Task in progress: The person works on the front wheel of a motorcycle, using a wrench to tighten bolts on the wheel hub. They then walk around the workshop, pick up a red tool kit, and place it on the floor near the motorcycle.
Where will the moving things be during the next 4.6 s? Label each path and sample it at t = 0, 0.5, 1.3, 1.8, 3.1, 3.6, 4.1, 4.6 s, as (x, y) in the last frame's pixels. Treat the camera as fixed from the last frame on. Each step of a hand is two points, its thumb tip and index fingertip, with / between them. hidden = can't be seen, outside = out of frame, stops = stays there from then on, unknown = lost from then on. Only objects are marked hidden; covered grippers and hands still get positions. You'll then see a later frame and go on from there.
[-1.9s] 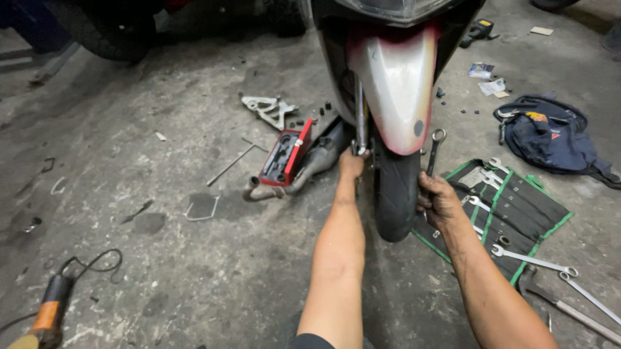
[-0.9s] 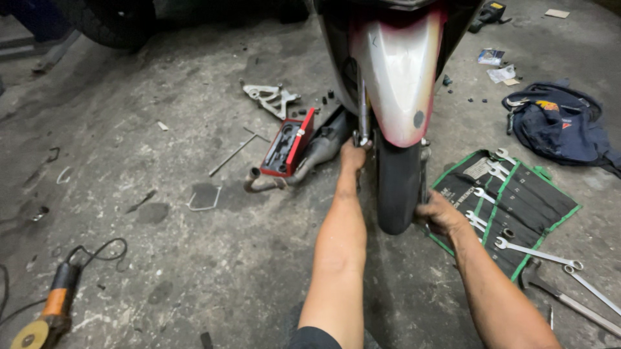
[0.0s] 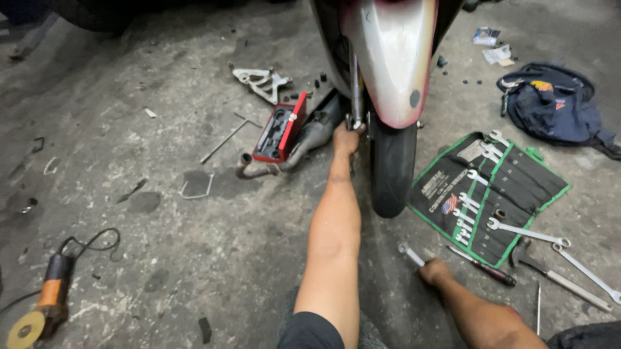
silver combination wrench: (415, 258) (437, 256) stops
second silver combination wrench: (349, 126) (348, 130) (348, 131) (348, 128) (344, 139) hidden hidden hidden
motorcycle front wheel with fender: (392, 157) (392, 157) (391, 162) (392, 161) (387, 162) (375, 136) (368, 126) (368, 126)
left hand: (375, 110)/(362, 102) (370, 119)/(362, 111) (368, 119)/(361, 111) (369, 118)/(358, 110) (362, 128)/(354, 118) (354, 198)/(357, 201) (391, 236)/(398, 241) (426, 237)/(431, 247)
right hand: (414, 265)/(419, 265) (411, 180)/(412, 159) (402, 197)/(404, 168) (405, 196)/(408, 166) (417, 175)/(411, 159) (424, 204)/(415, 212) (405, 226)/(400, 237) (449, 257)/(456, 254)

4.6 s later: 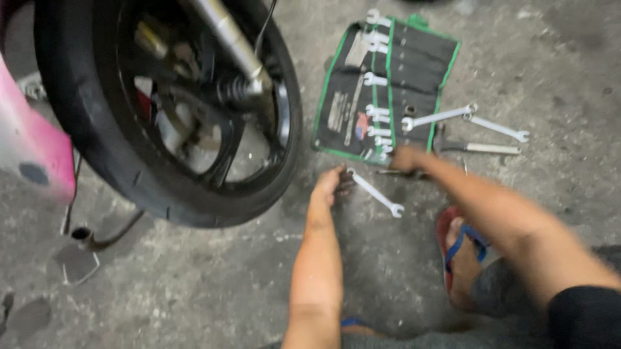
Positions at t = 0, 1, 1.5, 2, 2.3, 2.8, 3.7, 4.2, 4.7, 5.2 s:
left hand: (347, 160)/(357, 166) (320, 185)/(324, 191) (314, 178)/(317, 186) (315, 167)/(304, 168) (341, 198)/(325, 188) (347, 219)/(327, 205) (407, 41)/(339, 49) outside/(480, 116) outside outside
right hand: (374, 173)/(381, 163) (411, 119)/(399, 114) (449, 86)/(455, 77) (361, 182)/(346, 172) (371, 210)/(346, 202) (365, 222)/(347, 223) (478, 65)/(419, 118) unknown

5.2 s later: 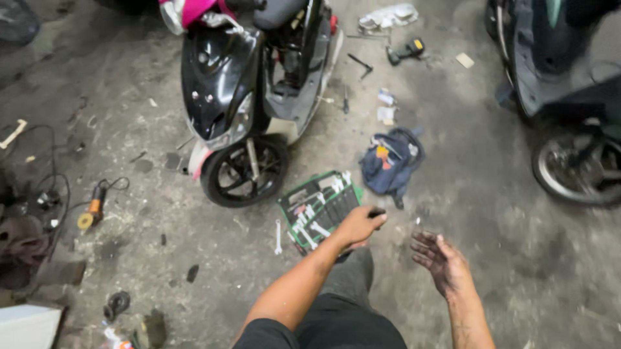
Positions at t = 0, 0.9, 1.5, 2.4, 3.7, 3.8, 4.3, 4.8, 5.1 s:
left hand: (383, 218)/(382, 214) (386, 117)/(379, 122) (400, 118)/(389, 133) (381, 27)/(378, 37) outside outside outside outside outside
right hand: (441, 236)/(422, 235) (474, 100)/(460, 108) outside/(488, 5) outside outside outside outside outside outside

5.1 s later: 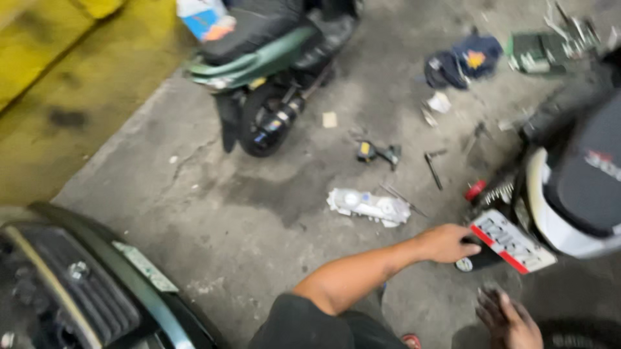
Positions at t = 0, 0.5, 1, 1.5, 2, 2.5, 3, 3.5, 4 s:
left hand: (481, 249)/(476, 237) (342, 261)/(341, 256) (295, 253)/(301, 249) (261, 219)/(264, 221) (263, 178)/(267, 179) (267, 142)/(271, 146) (276, 130)/(271, 130) (275, 121)/(281, 124) (299, 102)/(304, 106)
right hand: (507, 295)/(496, 287) (441, 259)/(436, 253) (308, 236)/(307, 234) (382, 218)/(379, 221) (342, 146)/(343, 149) (314, 132)/(315, 135) (320, 138)/(320, 142) (320, 154)/(318, 158) (347, 151)/(344, 156)

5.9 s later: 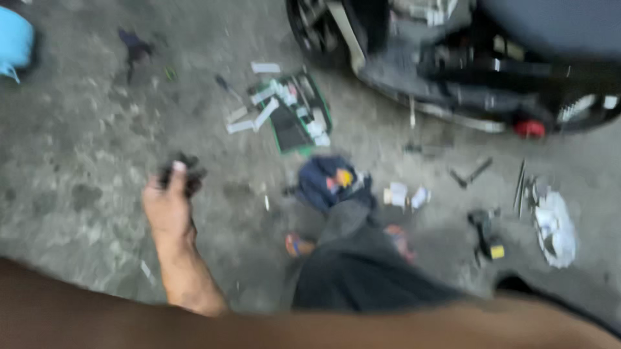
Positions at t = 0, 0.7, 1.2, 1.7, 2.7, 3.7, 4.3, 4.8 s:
left hand: (180, 164)/(183, 160) (125, 125)/(133, 129) outside outside outside outside outside (411, 49)/(417, 64)
right hand: (22, 138)/(34, 108) (275, 108)/(281, 106) outside outside outside outside outside outside

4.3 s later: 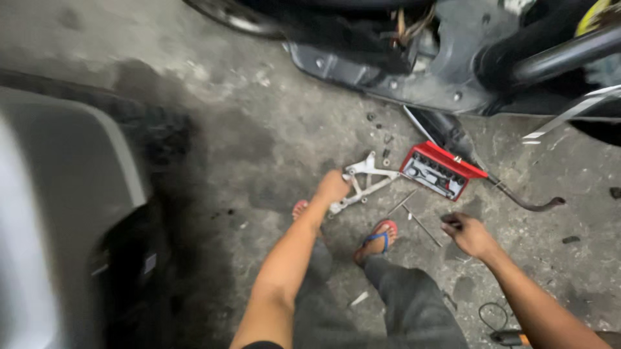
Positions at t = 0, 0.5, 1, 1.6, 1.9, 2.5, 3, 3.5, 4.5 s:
T-handle socket wrench: (422, 227) (422, 227) (422, 227) (422, 227) (422, 227) (410, 230) (436, 218) (416, 204) (410, 220)
dark metal socket: (371, 116) (371, 116) (376, 134) (400, 192) (399, 193) (391, 166) (392, 159) (385, 148) (397, 147)
left hand: (354, 179)/(348, 178) (368, 134)/(357, 117) (379, 137)/(375, 124) (388, 193)/(391, 182) (389, 198)/(394, 183) (388, 166)/(389, 161) (393, 156)/(393, 154) (384, 137)/(385, 140) (386, 132)/(404, 137)
right hand: (440, 224)/(442, 218) (406, 210)/(410, 207) (407, 182)/(411, 178) (388, 193)/(392, 188) (392, 194)/(395, 190) (401, 226)/(402, 218) (439, 205)/(436, 204) (418, 207)/(406, 205) (412, 199)/(411, 199)

